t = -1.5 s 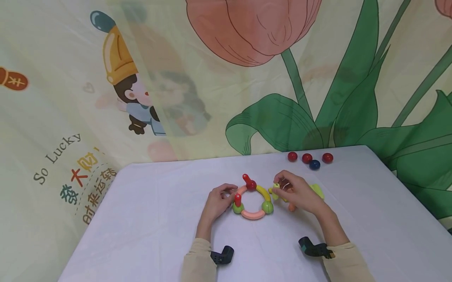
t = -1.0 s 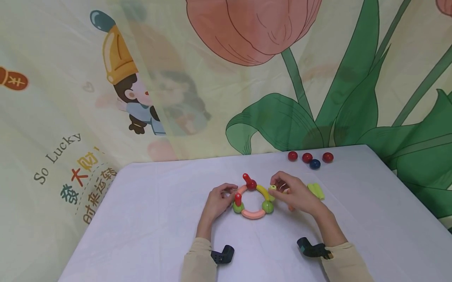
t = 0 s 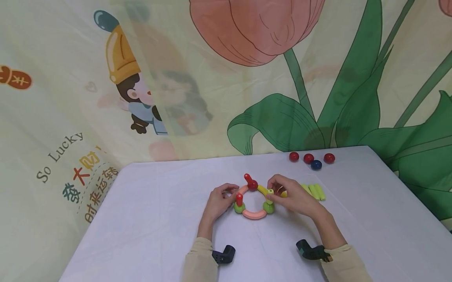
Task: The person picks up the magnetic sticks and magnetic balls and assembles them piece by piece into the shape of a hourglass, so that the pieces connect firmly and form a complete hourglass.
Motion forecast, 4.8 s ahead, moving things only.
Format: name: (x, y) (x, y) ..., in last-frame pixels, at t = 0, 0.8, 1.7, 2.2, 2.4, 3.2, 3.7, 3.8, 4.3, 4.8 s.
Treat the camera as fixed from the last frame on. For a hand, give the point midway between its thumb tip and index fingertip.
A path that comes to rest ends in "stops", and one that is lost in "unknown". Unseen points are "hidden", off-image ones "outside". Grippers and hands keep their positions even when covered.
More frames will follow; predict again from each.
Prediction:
right hand: (267, 194) (267, 185) (253, 178) (254, 178) (255, 178) (285, 171) (297, 165) (300, 163) (312, 162) (317, 166)

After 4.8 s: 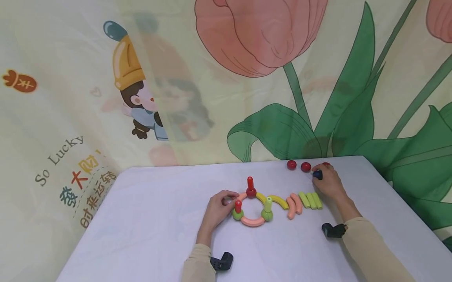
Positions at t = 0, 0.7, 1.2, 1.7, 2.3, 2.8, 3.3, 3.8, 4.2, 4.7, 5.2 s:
dark blue magnetic ball: (318, 175) (318, 175) (311, 176) (301, 177) (287, 183) (283, 185) (277, 188) (272, 192) (270, 193) (269, 194) (260, 193)
left hand: (237, 199) (237, 199) (237, 199) (237, 199) (236, 200) (236, 199) (228, 191) (238, 204) (238, 205) (239, 205) (242, 204)
right hand: (314, 174) (314, 174) (308, 174) (298, 173) (285, 180) (281, 182) (275, 187) (269, 192) (267, 194) (264, 205) (260, 208)

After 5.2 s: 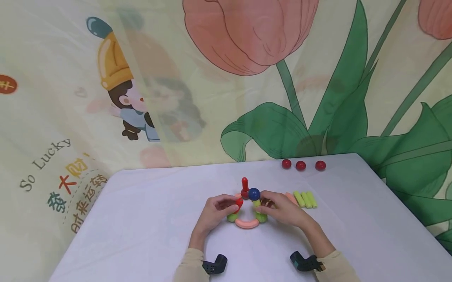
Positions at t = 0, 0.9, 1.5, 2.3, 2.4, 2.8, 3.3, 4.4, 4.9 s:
dark blue magnetic ball: (254, 194) (247, 195) stops
right hand: (255, 209) (250, 209) (250, 209) (250, 212) (250, 212) (250, 212) (250, 212) (266, 186) (245, 185)

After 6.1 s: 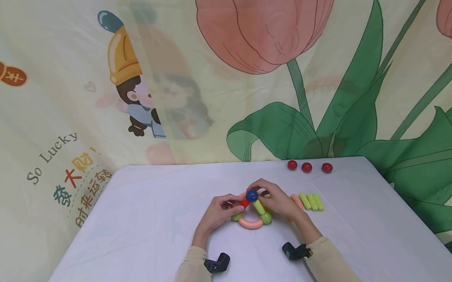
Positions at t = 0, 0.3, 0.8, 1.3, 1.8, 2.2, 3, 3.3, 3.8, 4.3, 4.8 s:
short light green magnetic stick: (319, 202) (319, 202) (319, 202) (319, 202) (319, 202) (319, 201) (320, 200) (321, 201) (323, 192) (321, 180) (302, 178)
right hand: (250, 195) (251, 195) (264, 193) (294, 187) (311, 188) (315, 196) (315, 198) (318, 196) (322, 187) (325, 175) (305, 173)

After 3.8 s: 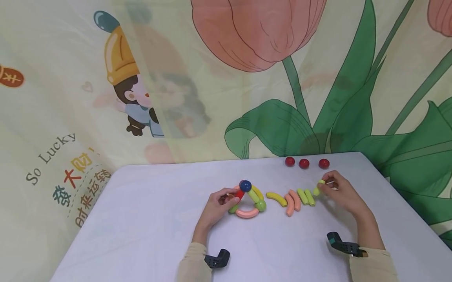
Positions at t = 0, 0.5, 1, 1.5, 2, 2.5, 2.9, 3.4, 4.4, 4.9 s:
short light green magnetic stick: (319, 187) (318, 175) (299, 174) (278, 171) (259, 172) (251, 174) stops
right hand: (319, 183) (322, 171) (302, 169) (281, 166) (261, 168) (253, 170) (253, 170) (256, 170) (272, 179) (289, 178)

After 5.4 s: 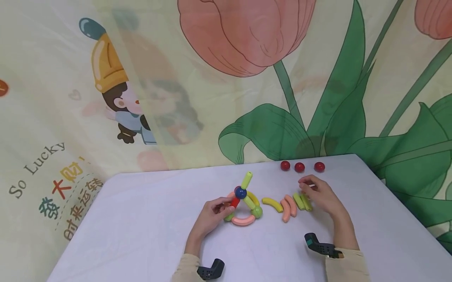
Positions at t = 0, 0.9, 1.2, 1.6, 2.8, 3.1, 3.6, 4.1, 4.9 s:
short light green magnetic stick: (246, 180) (249, 181) (241, 185) (241, 184) (239, 183) (239, 182) (238, 184) (237, 185) (236, 188)
short light green magnetic stick: (307, 202) (309, 203) (308, 203) (308, 201) (307, 197) (304, 193) (300, 187) (290, 183) (277, 181)
left hand: (233, 206) (230, 196) (232, 201) (235, 201) (233, 204) (234, 205) (234, 207) stops
right hand: (299, 184) (301, 192) (301, 197) (301, 197) (305, 187) (303, 183) (300, 176) (291, 175) (277, 174)

